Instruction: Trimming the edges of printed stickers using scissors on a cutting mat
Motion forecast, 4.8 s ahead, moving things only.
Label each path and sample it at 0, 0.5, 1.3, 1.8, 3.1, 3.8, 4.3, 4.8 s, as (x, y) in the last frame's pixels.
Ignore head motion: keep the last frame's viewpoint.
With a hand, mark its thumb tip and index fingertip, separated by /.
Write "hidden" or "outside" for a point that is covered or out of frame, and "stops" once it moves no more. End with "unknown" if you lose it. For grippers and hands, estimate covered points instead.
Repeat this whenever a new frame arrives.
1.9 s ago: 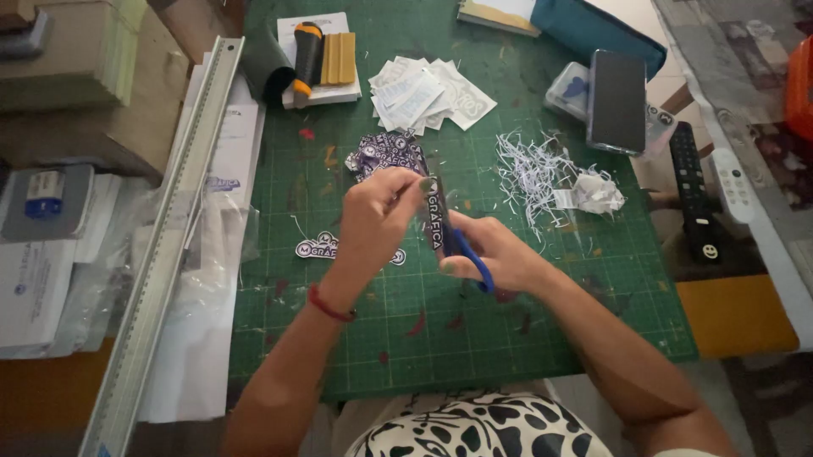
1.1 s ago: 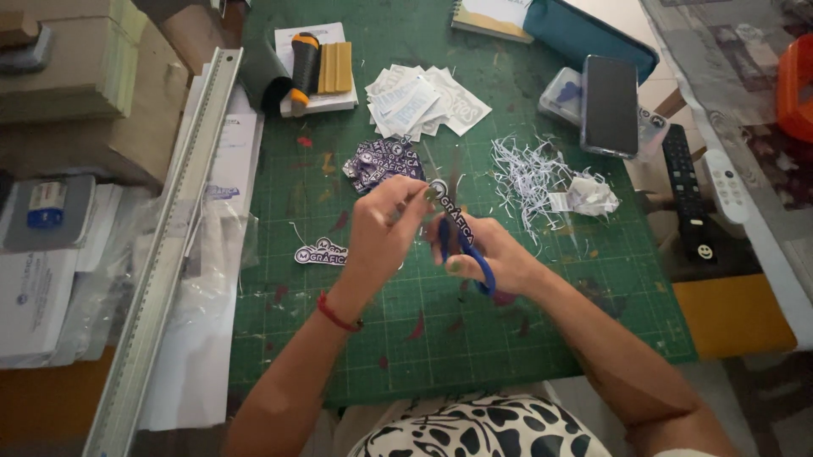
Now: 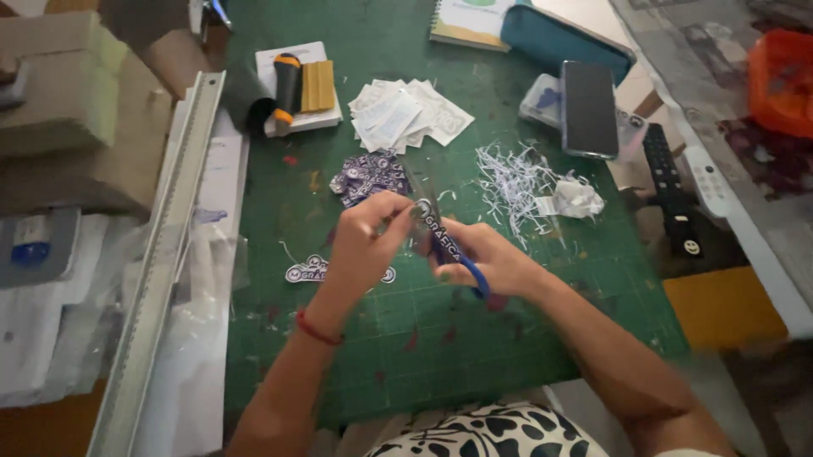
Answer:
blue-handled scissors: (447, 244) (446, 247) (450, 257) (466, 250) (610, 225) (583, 265) (569, 267) (489, 199)
purple GRÁFICA sticker: (440, 231) (427, 243) (413, 261) (401, 245) hidden hidden hidden hidden
purple GRÁFICA sticker: hidden (364, 283) (364, 283) (364, 283) (364, 283) (371, 278) (376, 274) (435, 170)
left hand: (416, 212)/(419, 215) (408, 220)/(409, 229) (406, 233)/(403, 243) (382, 220)/(388, 230) (356, 144)/(353, 132) (361, 293)/(355, 271) (364, 275)/(362, 272) (428, 182)/(433, 187)
right hand: (427, 274)/(428, 257) (434, 289)/(435, 263) (445, 299)/(446, 279) (458, 284)/(456, 271) (672, 216)/(559, 209) (599, 288)/(555, 284) (579, 294)/(537, 291) (462, 219)/(450, 198)

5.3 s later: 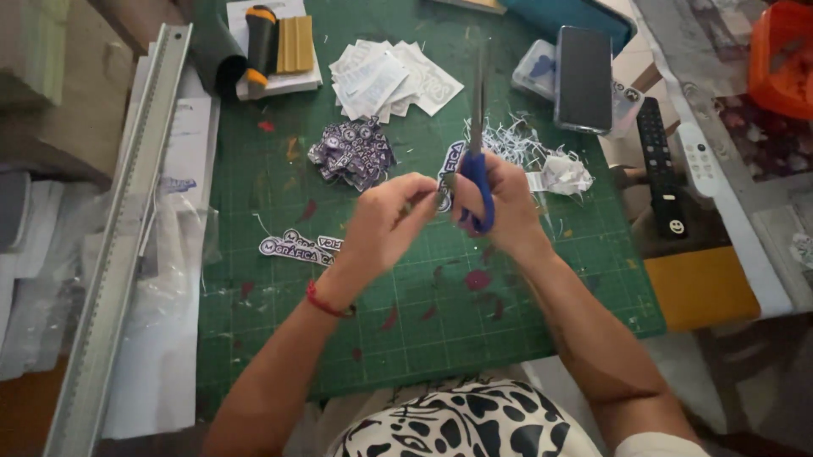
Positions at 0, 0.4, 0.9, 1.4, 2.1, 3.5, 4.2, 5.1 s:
blue-handled scissors: (475, 159) (483, 156) (422, 213) (425, 210) (426, 212) (431, 211) (434, 213) (427, 217)
purple GRÁFICA sticker: (450, 175) (447, 166) (412, 140) (408, 139) (411, 145) (410, 152) (414, 160) (404, 172)
left hand: (438, 199)/(445, 203) (435, 196)/(439, 206) (405, 174)/(406, 183) (405, 172)/(408, 184) (408, 177)/(414, 193) (407, 187)/(408, 211) (422, 197)/(413, 214) (400, 174)/(400, 182)
right hand: (446, 173)/(456, 189) (452, 171)/(455, 169) (397, 249)/(409, 225) (402, 244)/(416, 228) (405, 248)/(418, 235) (407, 251)/(413, 236) (414, 256)/(414, 241) (406, 259)/(414, 241)

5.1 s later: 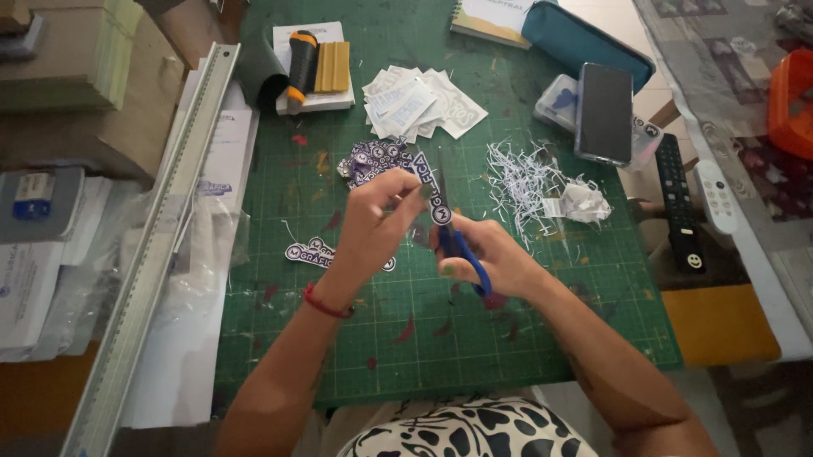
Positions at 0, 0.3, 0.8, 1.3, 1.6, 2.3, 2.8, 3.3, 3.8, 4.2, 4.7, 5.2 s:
purple GRÁFICA sticker: (431, 189) (432, 190) (436, 193) (439, 198) (440, 201) (443, 199) (430, 211) (450, 210) (454, 210) (450, 213) stops
left hand: (427, 190)/(426, 198) (429, 192)/(431, 201) (432, 196)/(436, 203) (440, 201)/(442, 210) (441, 202)/(445, 211) (440, 201)/(445, 205) (426, 197)/(429, 202) (436, 197)/(441, 206) (435, 197)/(442, 212) (424, 195)/(432, 209) (434, 207)/(440, 221) (429, 206)/(436, 214)

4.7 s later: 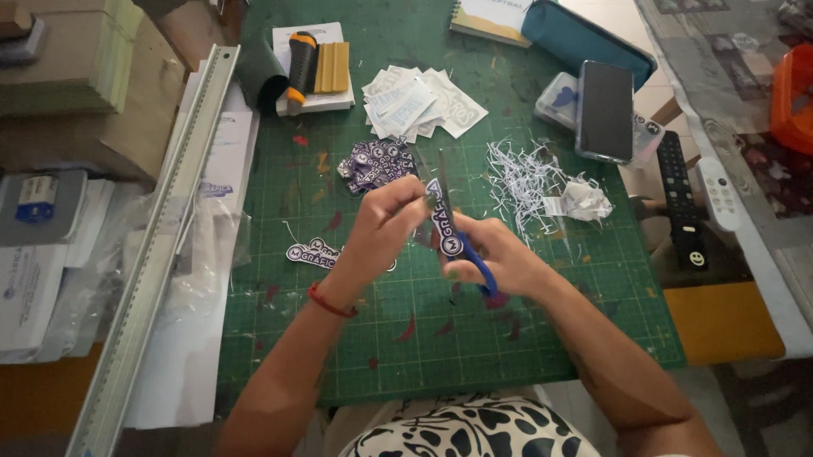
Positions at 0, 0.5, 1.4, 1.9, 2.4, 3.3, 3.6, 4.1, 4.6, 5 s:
blue-handled scissors: (459, 237) (461, 238) (458, 233) (458, 234) (457, 235) (522, 182) (502, 190) (467, 210) (451, 228) (454, 226)
purple GRÁFICA sticker: (443, 218) (448, 217) (446, 221) (449, 224) (442, 225) (461, 205) (441, 212) (412, 188) stops
left hand: (434, 206)/(441, 220) (430, 206)/(437, 213) (430, 207)/(433, 220) (439, 208)/(445, 225) (429, 213)/(434, 224) (437, 230)/(460, 212) (460, 219)/(466, 218) (427, 203)/(434, 215) (430, 197)/(434, 216) (433, 193)/(435, 205)
right hand: (437, 279)/(439, 256) (434, 268)/(438, 249) (438, 277)/(446, 251) (436, 275)/(437, 253) (437, 275)/(447, 253) (493, 188)/(492, 193) (470, 206)/(469, 207) (440, 241)/(442, 223) (424, 262)/(433, 237) (428, 258)/(435, 240)

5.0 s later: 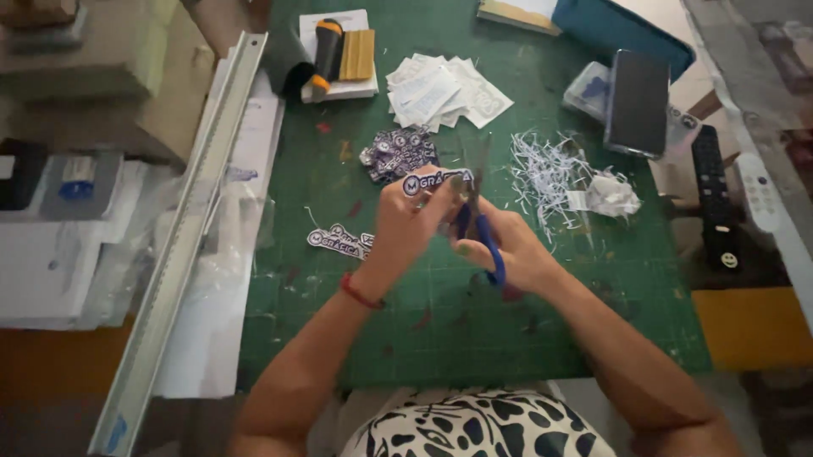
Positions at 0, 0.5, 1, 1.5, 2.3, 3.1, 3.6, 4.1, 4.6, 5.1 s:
purple GRÁFICA sticker: (437, 182) (428, 178) (426, 176) (429, 165) (447, 150) (454, 139) (472, 145) (472, 149) (457, 151) (454, 153)
left hand: (454, 182)/(456, 195) (451, 181)/(455, 192) (448, 185)/(450, 201) (441, 182)/(450, 193) (447, 175)/(447, 178) (453, 180)/(454, 176) (443, 172)/(447, 175) (447, 177)/(449, 179) (460, 188)/(459, 192) (461, 188)/(459, 195)
right hand: (447, 247)/(454, 230) (450, 251)/(454, 237) (451, 252)/(466, 245) (453, 248)/(465, 241) (446, 258)/(452, 239) (448, 252)/(458, 237) (447, 257)/(459, 240) (443, 257)/(457, 238) (447, 256)/(450, 233) (448, 255)/(458, 239)

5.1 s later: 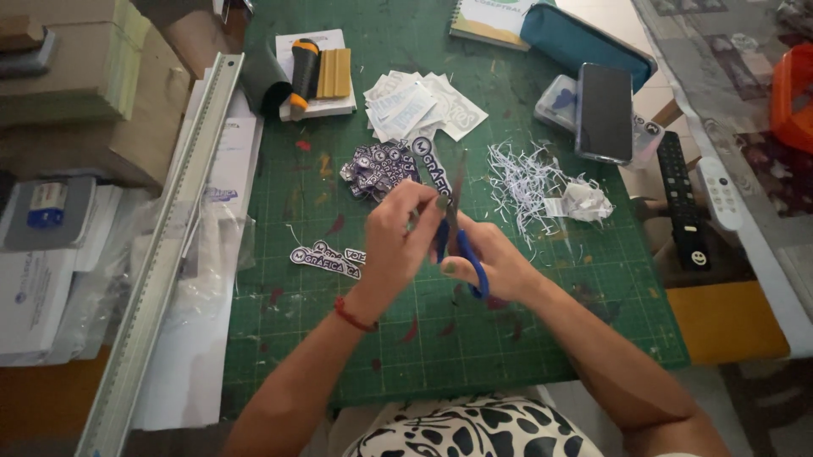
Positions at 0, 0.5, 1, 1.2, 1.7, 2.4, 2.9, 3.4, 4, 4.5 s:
purple GRÁFICA sticker: (433, 169) (422, 173) (417, 173) (421, 170) (429, 180) (425, 179) (427, 180) (429, 181) (434, 190) (432, 197)
left hand: (441, 202)/(440, 209) (445, 198)/(434, 197) (433, 199)/(436, 205) (426, 191)/(431, 198) (433, 197)/(432, 208) (432, 197)/(432, 207) (430, 199)/(430, 213) (433, 202)/(439, 215) (437, 207)/(439, 221) (418, 195)/(425, 203)

